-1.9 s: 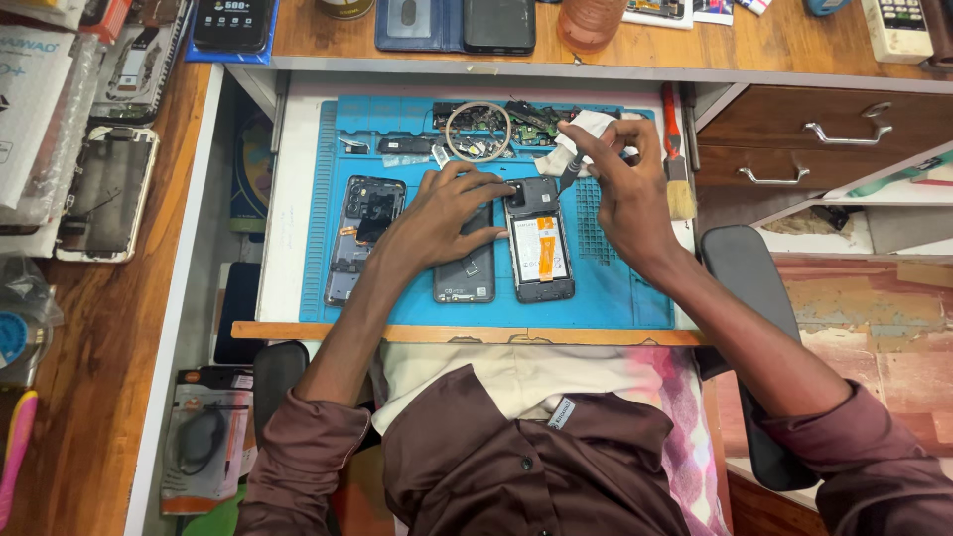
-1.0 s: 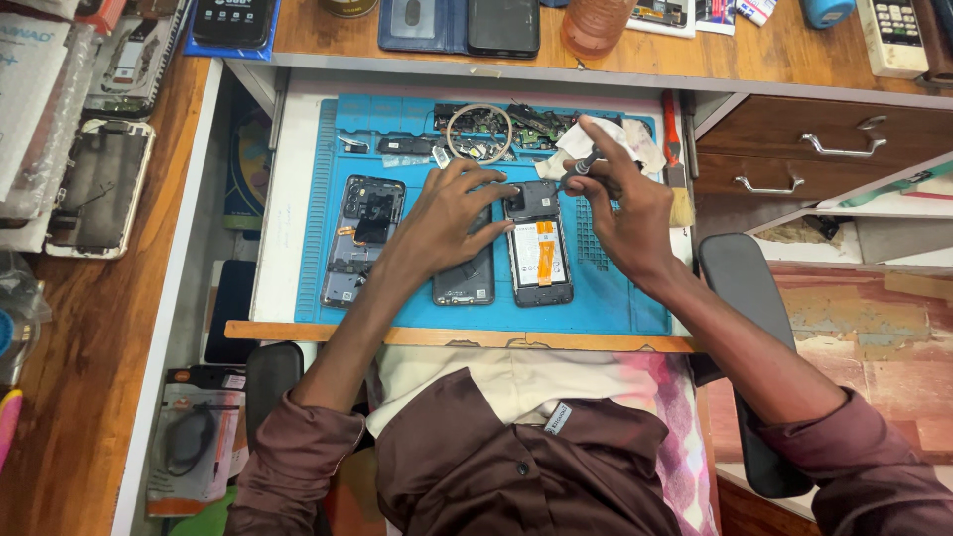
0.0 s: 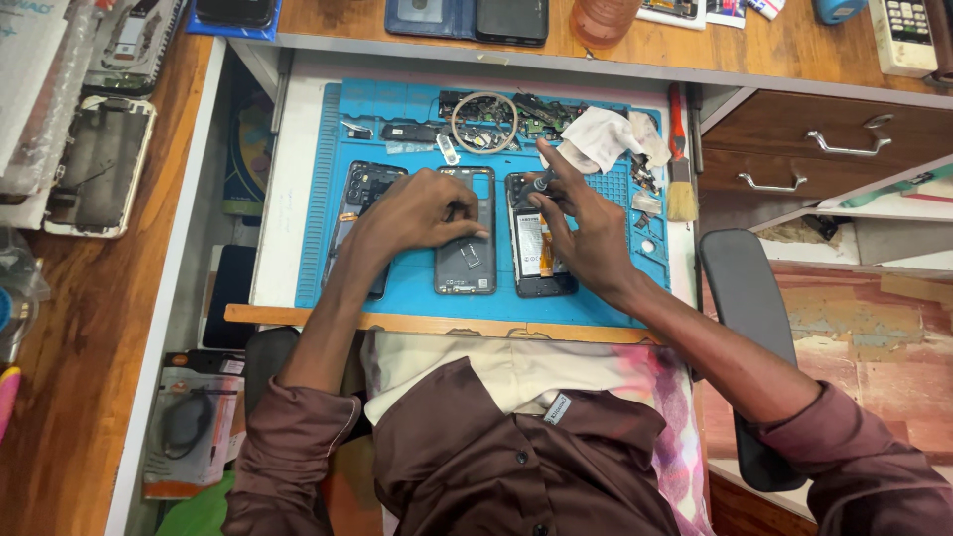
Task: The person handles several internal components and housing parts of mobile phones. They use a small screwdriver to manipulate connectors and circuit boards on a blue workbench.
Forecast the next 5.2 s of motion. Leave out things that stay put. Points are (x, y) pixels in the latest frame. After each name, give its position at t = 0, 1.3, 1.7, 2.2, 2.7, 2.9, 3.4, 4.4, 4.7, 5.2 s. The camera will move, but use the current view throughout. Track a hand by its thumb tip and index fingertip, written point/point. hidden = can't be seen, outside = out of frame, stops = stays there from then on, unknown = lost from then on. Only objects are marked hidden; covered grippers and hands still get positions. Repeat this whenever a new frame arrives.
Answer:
small precision screwdriver: (542, 183) (526, 162) (530, 167) (527, 169) (526, 167) (526, 169) (527, 168) (527, 170) (527, 169) (531, 163)
left hand: (483, 242)/(468, 223) (481, 197)/(467, 189) (483, 196)/(469, 190) (482, 197)/(470, 189) (484, 197)/(471, 190) (484, 198)/(469, 192) (484, 198)/(468, 191) (484, 199)/(468, 197) (487, 203)/(473, 195) (503, 210)/(492, 197)
right hand: (532, 200)/(545, 139) (559, 180)/(511, 145) (539, 180)/(518, 131) (536, 185)/(513, 137) (560, 178)/(509, 137) (560, 182)/(510, 141) (535, 190)/(513, 141) (560, 185)/(511, 140) (547, 189)/(511, 140) (527, 182)/(544, 111)

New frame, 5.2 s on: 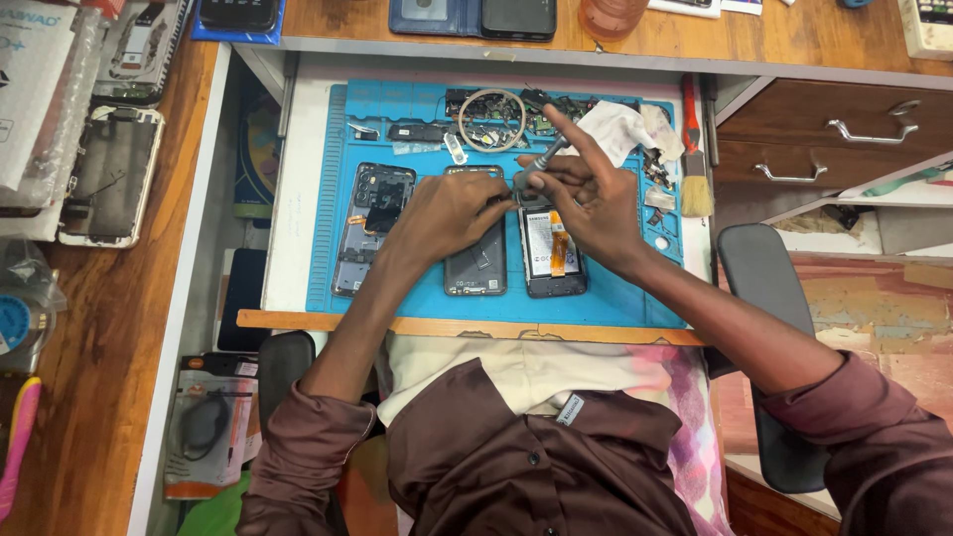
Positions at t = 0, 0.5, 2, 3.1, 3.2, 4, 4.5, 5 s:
small precision screwdriver: (542, 161) (548, 154) (527, 147) stops
left hand: (514, 208)/(503, 195) (500, 243)/(471, 229) (511, 216)/(508, 185) stops
right hand: (538, 180)/(554, 109) (543, 169)/(555, 103) (520, 147)/(517, 101) (538, 137)/(514, 108) (524, 153)/(514, 109) (539, 137)/(524, 103) (532, 157)/(512, 113) (553, 154)/(510, 115)

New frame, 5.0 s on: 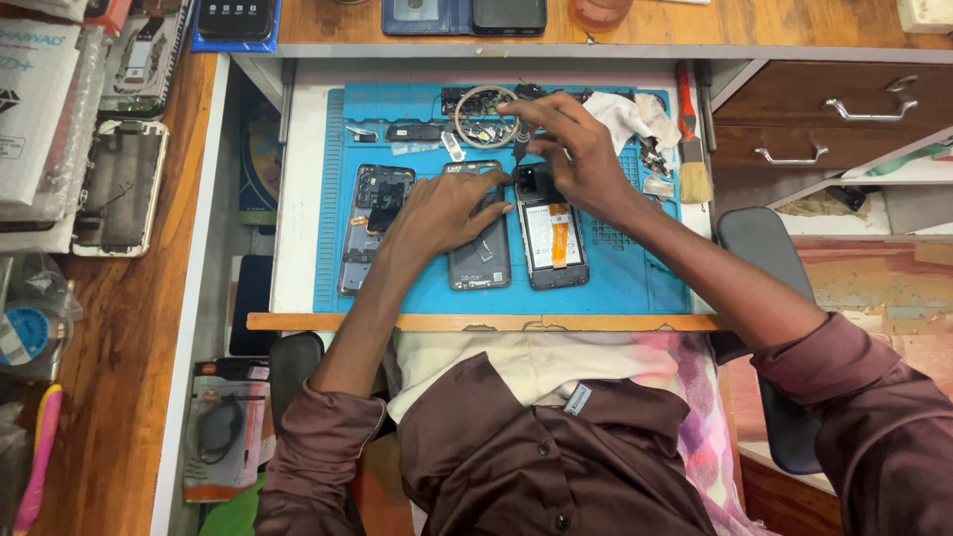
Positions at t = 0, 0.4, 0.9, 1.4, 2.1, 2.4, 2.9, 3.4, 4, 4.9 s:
small precision screwdriver: (523, 137) (522, 139) (524, 137) (526, 136) (525, 136) (524, 138) (528, 130) (531, 126) (555, 109) (539, 124)
left hand: (510, 209)/(505, 176) (510, 208)/(505, 176) (509, 209)/(505, 177) (510, 209)/(507, 176) (509, 209)/(506, 177) (509, 208)/(504, 176) (510, 208)/(505, 178) (506, 196)/(502, 181) (502, 187)/(490, 179) (492, 218)/(461, 226)
right hand: (548, 146)/(503, 109) (551, 144)/(504, 109) (547, 138)/(506, 105) (533, 149)/(509, 103) (534, 139)/(508, 106) (542, 145)/(507, 107) (554, 135)/(517, 88) (533, 144)/(524, 82) (550, 121)/(556, 57) (527, 142)/(528, 90)

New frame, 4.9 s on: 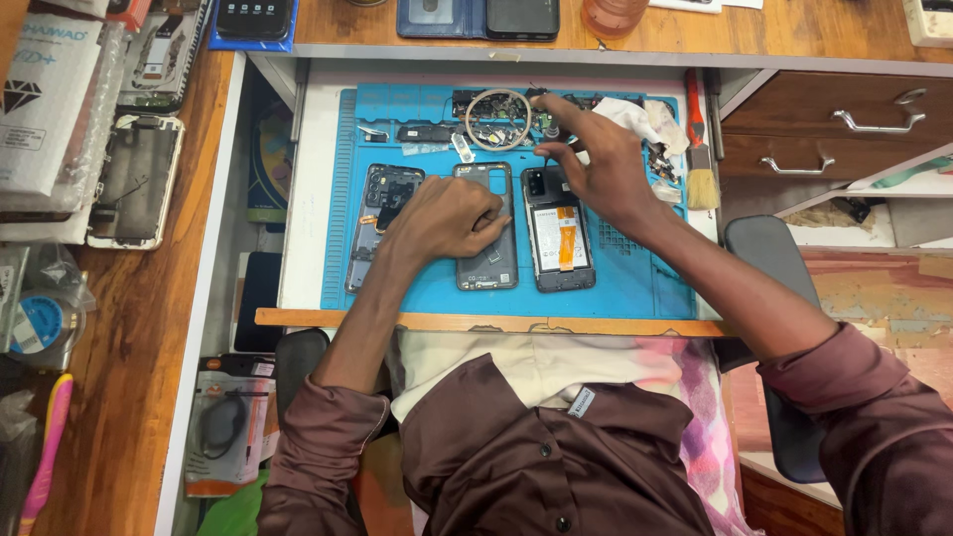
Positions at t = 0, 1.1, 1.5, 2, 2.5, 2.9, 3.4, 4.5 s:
left hand: (500, 222)/(469, 229) (505, 202)/(477, 212) (506, 202)/(485, 207) stops
right hand: (536, 147)/(538, 95) (594, 132)/(559, 77) (576, 141)/(538, 89) (576, 136)/(541, 88) (550, 149)/(532, 100) (549, 154)/(529, 104) (549, 150)/(533, 97) (552, 146)/(532, 100)

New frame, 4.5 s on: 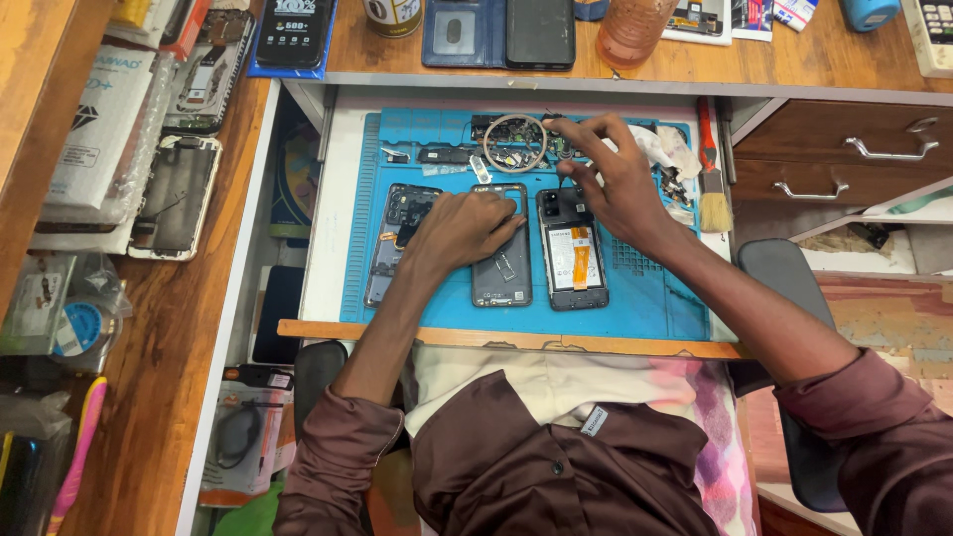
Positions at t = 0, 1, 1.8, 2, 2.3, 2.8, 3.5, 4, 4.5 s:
small precision screwdriver: (564, 158) (568, 154) (565, 159) (565, 161) (567, 160) (565, 161) (565, 156) (603, 138) (587, 151)
left hand: (522, 219)/(503, 221) (520, 219)/(501, 221) (522, 219)/(501, 223) (522, 220)/(501, 224) (523, 221)/(503, 224) (523, 221)/(504, 222) (537, 217)/(517, 214) (517, 228)/(495, 238) (510, 239)/(486, 249)
right hand: (568, 166)/(549, 122) (597, 166)/(552, 115) (589, 169)/(552, 116) (573, 156)/(553, 116) (585, 164)/(551, 118) (561, 174)/(554, 119) (556, 171)/(574, 102) (590, 151)/(604, 89) (570, 169)/(578, 105)

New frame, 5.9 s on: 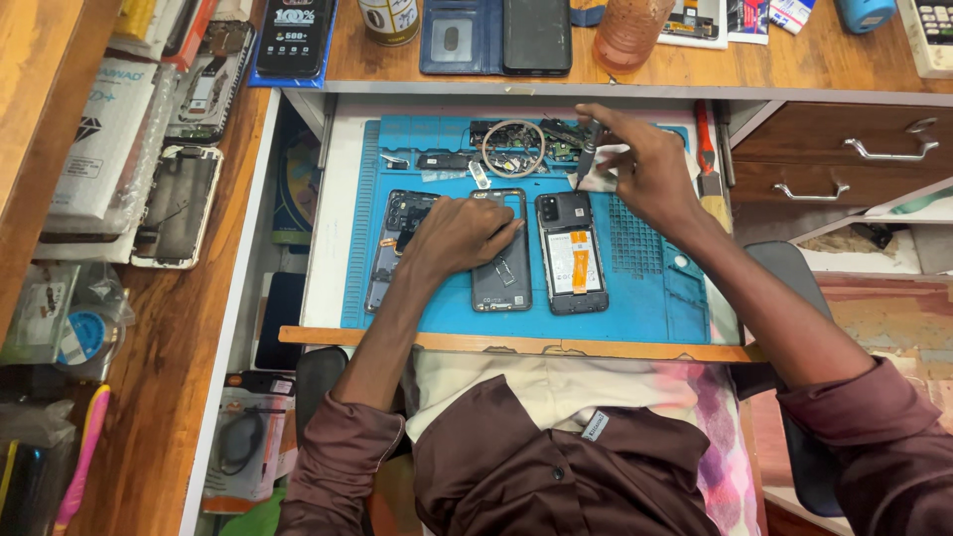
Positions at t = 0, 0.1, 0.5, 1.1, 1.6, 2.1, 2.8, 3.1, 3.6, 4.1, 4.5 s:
right hand: (615, 158)/(581, 102) (608, 149)/(578, 100) (610, 147)/(573, 108) (580, 159)/(574, 111) (588, 160)/(577, 111) (584, 175)/(565, 122) (597, 157)/(573, 109) (605, 164)/(576, 113) (606, 160)/(577, 106) (593, 165)/(581, 114) (591, 170)/(578, 119)

